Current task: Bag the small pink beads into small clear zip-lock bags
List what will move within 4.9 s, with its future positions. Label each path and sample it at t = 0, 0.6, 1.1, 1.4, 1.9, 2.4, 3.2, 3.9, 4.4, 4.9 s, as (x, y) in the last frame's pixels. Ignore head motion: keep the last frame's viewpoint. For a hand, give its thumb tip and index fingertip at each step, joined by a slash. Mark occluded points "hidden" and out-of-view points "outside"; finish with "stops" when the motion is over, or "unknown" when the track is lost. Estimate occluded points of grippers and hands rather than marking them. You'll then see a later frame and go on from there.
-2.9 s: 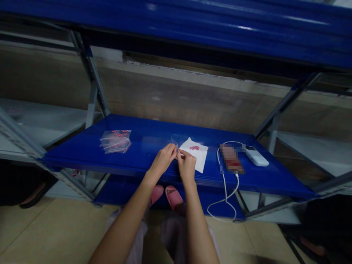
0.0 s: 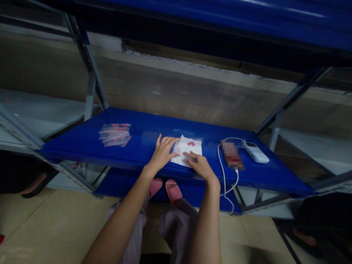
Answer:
right hand: (185, 159)/(182, 154) (199, 148)/(198, 146) (198, 148)/(197, 149) (197, 144)/(196, 145) (180, 143)/(178, 143) (193, 148)/(192, 148) (181, 147)/(180, 147) (190, 147)/(190, 146) (190, 144)/(189, 145) (184, 145)/(183, 145)

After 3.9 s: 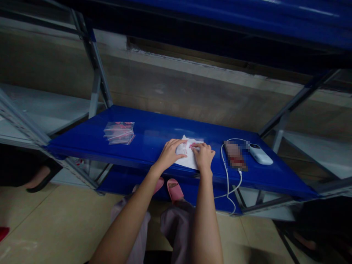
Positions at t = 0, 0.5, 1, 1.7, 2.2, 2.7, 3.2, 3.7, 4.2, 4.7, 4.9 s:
right hand: (194, 146)/(193, 146) (193, 144)/(193, 145) (189, 145)/(187, 145) (189, 147)/(188, 147) (187, 146)/(185, 146) (200, 148)/(200, 146) (200, 149)/(200, 149) (192, 144)/(191, 145) (197, 145)/(197, 145) stops

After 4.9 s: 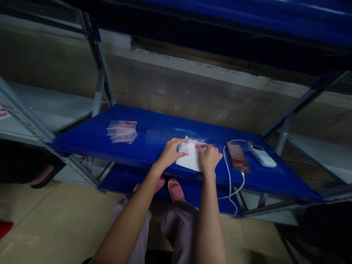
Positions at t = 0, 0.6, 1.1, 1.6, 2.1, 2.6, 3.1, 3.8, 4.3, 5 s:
left hand: (187, 154)/(189, 140) (186, 154)/(188, 140) (187, 154)/(189, 140) (187, 154)/(188, 140) (187, 154)/(189, 141) (187, 153)/(188, 139) (184, 148)/(186, 134) (185, 148)/(187, 136) stops
right hand: (201, 145)/(200, 146) (197, 140)/(195, 140) (200, 146)/(199, 146) (199, 147)/(199, 148) (198, 146)/(199, 148) (190, 143)/(188, 143) (201, 150)/(201, 149) (186, 142)/(185, 142) (194, 144)/(193, 143) (195, 144)/(194, 143)

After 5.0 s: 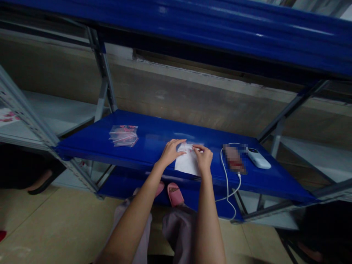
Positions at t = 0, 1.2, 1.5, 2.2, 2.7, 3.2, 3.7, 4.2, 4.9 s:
right hand: (193, 147)/(192, 146) (193, 148)/(192, 148) (188, 145)/(186, 145) (199, 150)/(198, 150) (190, 144)/(188, 144) (197, 151)/(196, 151) (188, 144)/(187, 145) (197, 150)/(197, 150) (195, 147)/(194, 148)

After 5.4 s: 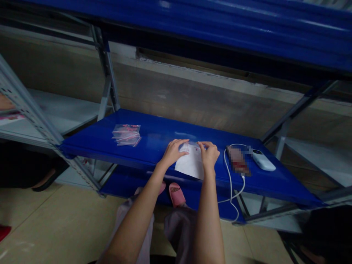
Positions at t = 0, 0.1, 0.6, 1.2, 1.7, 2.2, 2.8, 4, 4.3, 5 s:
left hand: (187, 153)/(189, 140) (187, 153)/(189, 140) (187, 153)/(189, 140) (186, 150)/(187, 137) (189, 149)/(188, 133) (185, 141)/(185, 142) (185, 141)/(185, 142) (183, 138)/(183, 143) (183, 144)/(183, 146) (181, 137)/(181, 138)
right hand: (198, 144)/(197, 144) (199, 147)/(199, 145) (199, 147)/(199, 142) (190, 140)/(189, 136) (188, 143)/(188, 139) (187, 145)/(187, 143) (189, 144)/(188, 142) (187, 142)/(186, 142) (185, 145)/(186, 148) (185, 139)/(185, 140)

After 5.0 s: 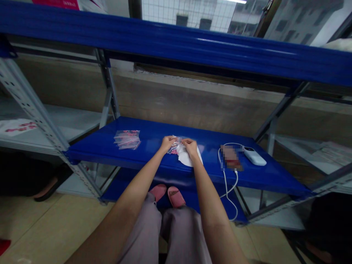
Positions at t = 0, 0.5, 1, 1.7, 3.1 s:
small clear zip-lock bag: (175, 146) (175, 147) (175, 147) (178, 139) hidden
small pink beads: (173, 152) (172, 152) (172, 153) (176, 145) hidden
left hand: (178, 138)/(178, 140) (180, 139)/(178, 140) (180, 139)/(178, 140) (176, 127)/(179, 133) unknown
right hand: (181, 140)/(182, 142) (179, 141)/(180, 143) (179, 141)/(179, 144) (183, 133)/(181, 137) (195, 119)/(177, 131)

